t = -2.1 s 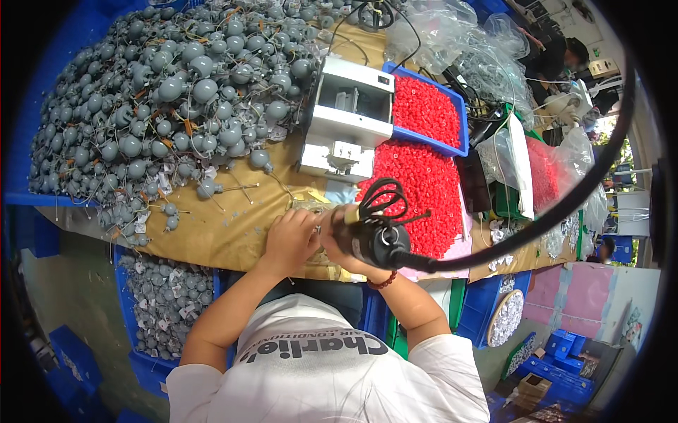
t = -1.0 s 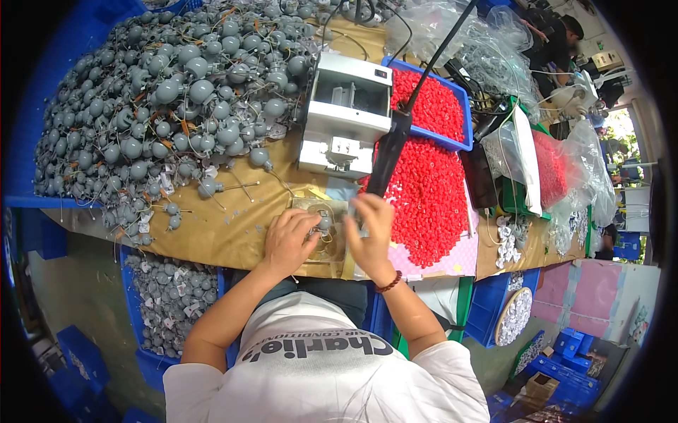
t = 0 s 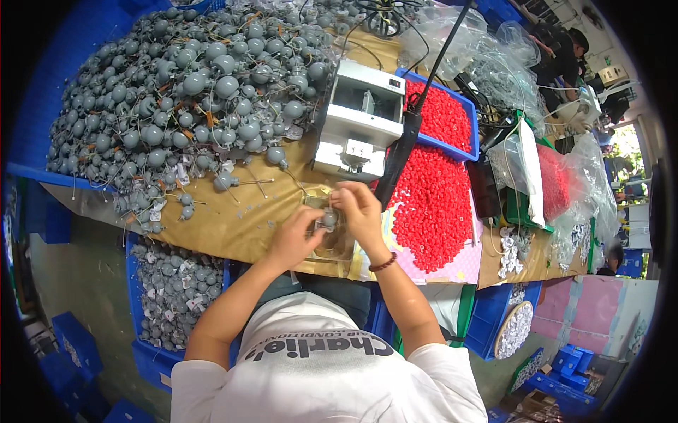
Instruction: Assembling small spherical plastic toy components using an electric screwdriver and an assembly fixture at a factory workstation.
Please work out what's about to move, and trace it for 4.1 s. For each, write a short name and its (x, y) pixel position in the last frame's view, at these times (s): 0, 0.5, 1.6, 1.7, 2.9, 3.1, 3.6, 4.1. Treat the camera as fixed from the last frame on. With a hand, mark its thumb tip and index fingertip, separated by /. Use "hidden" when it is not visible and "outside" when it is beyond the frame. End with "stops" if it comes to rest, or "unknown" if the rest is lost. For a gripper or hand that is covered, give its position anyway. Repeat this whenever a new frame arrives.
gray spherical toy shells with cord: hidden hidden hidden hidden (199, 98) (234, 146) (272, 257) (301, 282)
small white plastic mechanism: hidden (156, 215) (226, 216) (253, 223) (330, 224) stops
left hand: (319, 230)/(318, 213) (176, 329)/(171, 327) (215, 228)/(205, 215) (238, 233)/(232, 219) (189, 21)/(200, 22) (244, 89)/(245, 94) (303, 225)/(300, 236) (324, 236)/(326, 252)
right hand: (342, 191)/(338, 188) (407, 196)/(402, 194) (401, 215)/(402, 213) (401, 214)/(402, 212) (343, 236)/(344, 231) (331, 236)/(331, 230) (334, 239)/(334, 229) (335, 250)/(330, 246)

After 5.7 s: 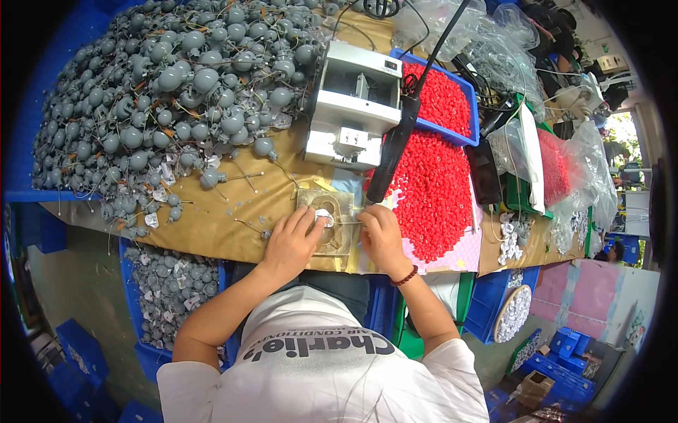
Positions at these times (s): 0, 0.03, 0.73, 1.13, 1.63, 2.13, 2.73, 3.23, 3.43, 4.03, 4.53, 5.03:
black electric screwdriver: (393, 151) (393, 151) (393, 151) (393, 151) (393, 151) (393, 151) (444, 148) (393, 88) (386, 133) (381, 191) (379, 216) (414, 157)
left hand: (310, 241)/(321, 221) (310, 241)/(321, 221) (309, 239)/(318, 225) (318, 227)/(324, 208) stops
right hand: (364, 229)/(361, 215) (364, 227)/(362, 215) (327, 219)/(335, 206) (326, 220)/(336, 197) (326, 220)/(330, 200) (326, 221)/(335, 195) (405, 149)/(444, 136) (348, 101)/(369, 72) (342, 151)/(358, 119) (332, 206)/(346, 180) (322, 219)/(324, 218) (400, 162)/(411, 152)

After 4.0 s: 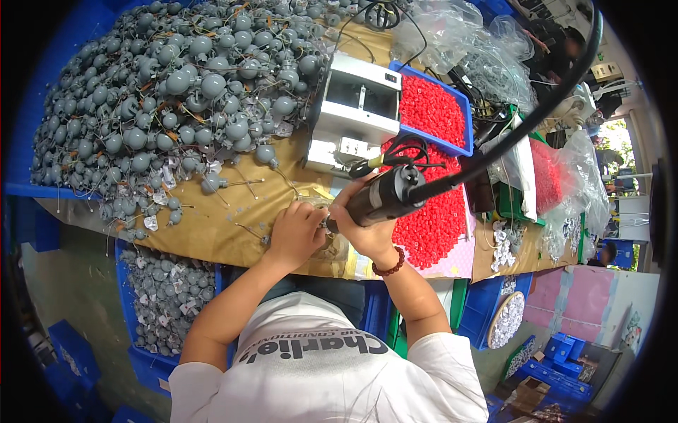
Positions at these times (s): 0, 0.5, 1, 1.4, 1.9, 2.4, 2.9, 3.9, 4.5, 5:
black electric screwdriver: (379, 199) (376, 223) (410, 167) (390, 154) stops
gray spherical toy shells with cord: (326, 224) (322, 224) (327, 219) (325, 223) (248, 252) hidden hidden hidden hidden hidden
gray spherical toy shells with cord: hidden hidden hidden hidden hidden hidden hidden hidden (290, 62) (304, 71)
small white plastic mechanism: (150, 223) (150, 223) (150, 223) (150, 223) (150, 223) (150, 223) (197, 226) (325, 230) (321, 226) (321, 225)
left hand: (318, 232)/(324, 213) (316, 231)/(323, 212) (320, 233)/(321, 213) (319, 233)/(320, 218) (243, 262)/(236, 239) (191, 349)/(187, 347) (155, 227)/(149, 217) (324, 234)/(327, 221) (284, 74)/(293, 45) (305, 123)/(329, 26)
right hand: (332, 212)/(346, 188) (321, 226)/(324, 224) (397, 172)/(408, 162) (331, 206)/(332, 204) (347, 207)/(340, 201) (393, 210)/(390, 207) (394, 211)/(391, 207) (398, 216)/(394, 210) (329, 234)/(334, 231) (327, 233)/(327, 223)

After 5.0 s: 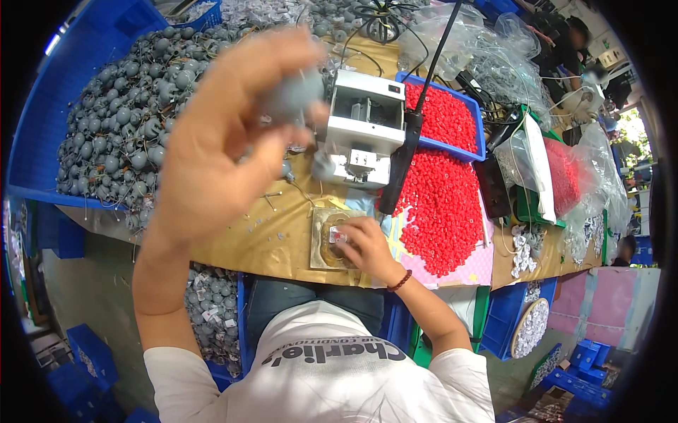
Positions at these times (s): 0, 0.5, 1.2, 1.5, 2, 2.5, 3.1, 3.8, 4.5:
gray spherical toy shells with cord: (290, 95) (312, 277) (298, 261) (299, 262) (319, 272) (300, 240) stops
left hand: (297, 139)/(305, 54) (328, 299)/(320, 260) (315, 262)/(304, 251) (314, 259)/(306, 252) (327, 272)/(324, 266) (333, 264)/(335, 238) (335, 264)/(336, 240) (332, 258)/(335, 240) (331, 255)/(334, 242)
right hand: (342, 243)/(342, 233) (342, 245)/(341, 235) (338, 285)/(327, 271) (346, 262)/(341, 248) (342, 251)/(337, 241) (349, 247)/(344, 234) (358, 243)/(356, 231) (364, 238)/(355, 228) (343, 237)/(341, 220)

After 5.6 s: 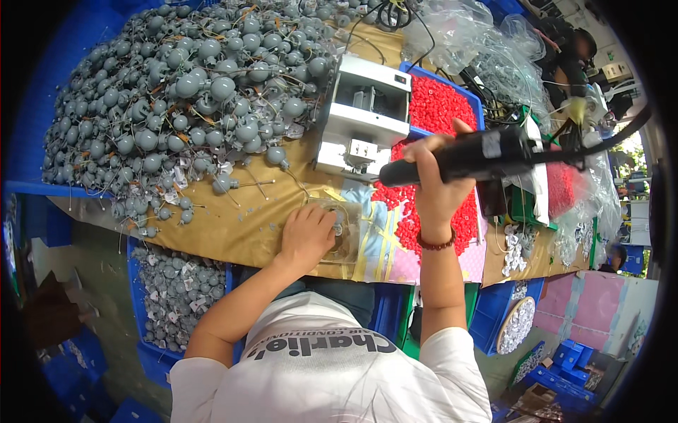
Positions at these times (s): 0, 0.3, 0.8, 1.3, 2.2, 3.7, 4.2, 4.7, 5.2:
black electric screwdriver: (466, 158) (412, 102) (393, 183) (390, 207) (389, 226) (403, 159) stops
left hand: (330, 234)/(332, 219) (331, 233)/(333, 217) (332, 234)/(331, 220) (331, 235)/(330, 218) (326, 230)/(332, 216) (181, 348)/(174, 349) (249, 204)/(250, 190) (301, 144)/(299, 135) (277, 221)/(279, 212)
right hand: (410, 149)/(450, 121) (368, 110)/(391, 85) (346, 197)/(362, 168) (344, 216)/(364, 187) (332, 230)/(337, 228) (435, 199)/(434, 191) (418, 203)/(417, 198) (416, 210)/(414, 203) (414, 209)/(410, 204)

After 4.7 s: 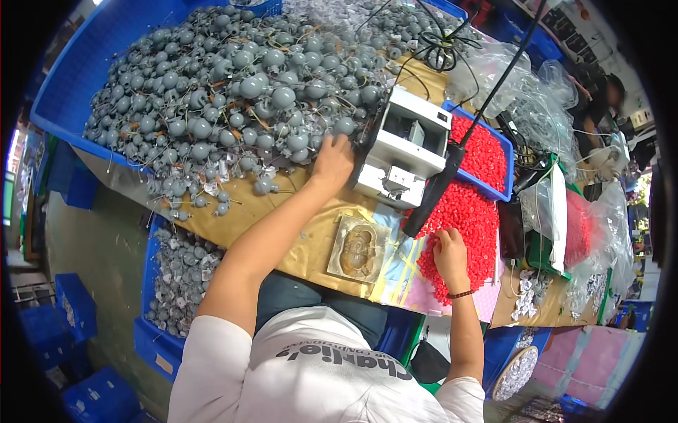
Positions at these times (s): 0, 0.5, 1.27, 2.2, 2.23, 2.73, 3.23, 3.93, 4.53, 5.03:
gray spherical toy shells with cord: hidden (345, 130) (345, 130) (358, 131) (358, 126) (322, 154) (310, 244) (323, 270) (336, 260) (344, 255)
small white plastic mechanism: hidden (316, 217) (365, 250) (359, 244) stops
left hand: (343, 164)/(343, 156) (309, 231)/(313, 224) (358, 257)/(363, 244) (358, 140)/(360, 116) (361, 138)/(361, 112) (323, 172)/(336, 134) (287, 231)/(325, 238) (330, 278)/(342, 268) (344, 269)/(343, 245) (350, 264)/(348, 243)
right hand: (440, 244)/(439, 238) (438, 243)/(435, 238) (434, 241)/(436, 239) (365, 255)/(367, 250) (365, 255)/(366, 250) (365, 264)/(363, 250) (361, 257)/(360, 250) (363, 280)/(351, 271) (366, 263)/(362, 253) (368, 260)/(362, 247)

